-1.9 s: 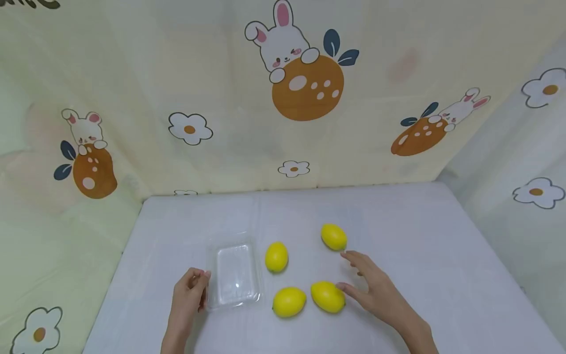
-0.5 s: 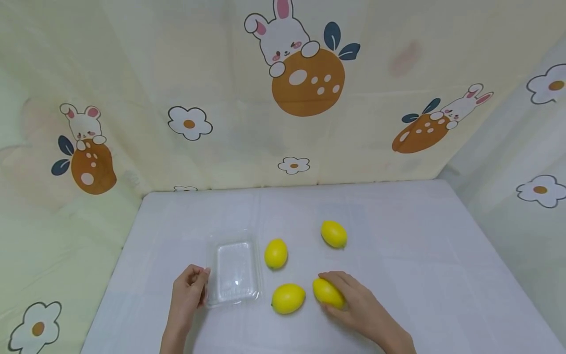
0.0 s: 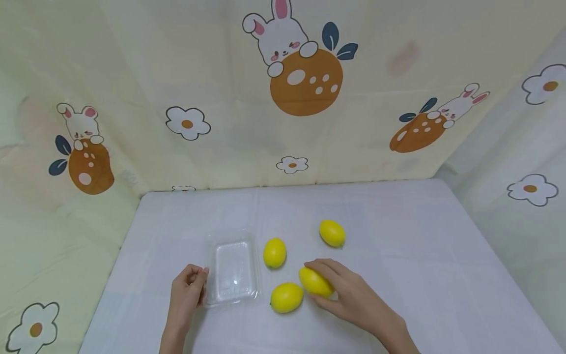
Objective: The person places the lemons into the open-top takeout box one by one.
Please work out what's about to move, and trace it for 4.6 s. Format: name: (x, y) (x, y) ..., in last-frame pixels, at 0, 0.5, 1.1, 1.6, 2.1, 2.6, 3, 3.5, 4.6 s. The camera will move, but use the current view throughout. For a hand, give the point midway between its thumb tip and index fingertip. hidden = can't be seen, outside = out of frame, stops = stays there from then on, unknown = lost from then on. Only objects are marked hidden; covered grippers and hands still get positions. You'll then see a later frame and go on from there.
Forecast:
yellow lemon: (316, 281) (283, 268) (244, 270) (231, 279) (226, 287) stops
right hand: (316, 279) (284, 268) (247, 269) (234, 275) (228, 281) (238, 281) (266, 284) (288, 303) (292, 299)

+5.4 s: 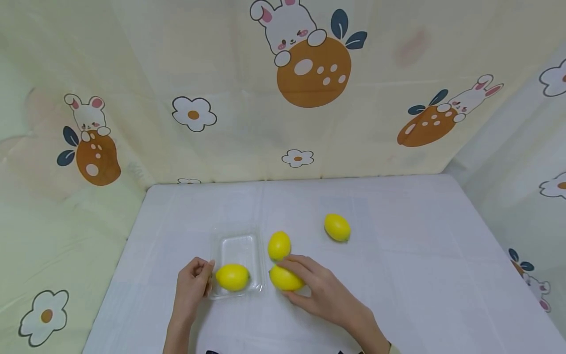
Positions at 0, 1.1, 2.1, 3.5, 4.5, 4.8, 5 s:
yellow lemon: (287, 277) (244, 241) (232, 250) stops
right hand: (291, 277) (247, 241) (236, 247) (288, 263) (331, 227) (336, 228) (338, 227)

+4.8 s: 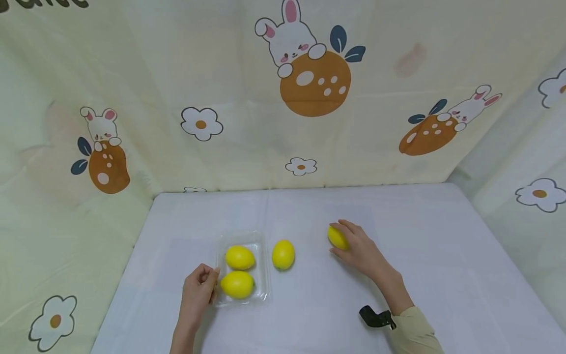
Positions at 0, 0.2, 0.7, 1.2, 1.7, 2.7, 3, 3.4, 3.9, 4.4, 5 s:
yellow lemon: (340, 237) (339, 237) (339, 236) (336, 235) (330, 229) (266, 231) (256, 235) (252, 238) stops
right hand: (340, 235) (342, 235) (341, 235) (339, 233) (331, 230) (270, 236) (260, 240) (256, 241) (256, 243) (283, 246) (288, 252)

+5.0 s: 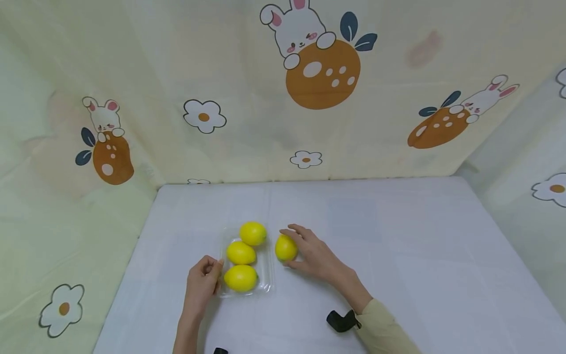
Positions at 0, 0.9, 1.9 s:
yellow lemon: (286, 248) (292, 254) (260, 261)
right hand: (292, 246) (294, 255) (263, 264)

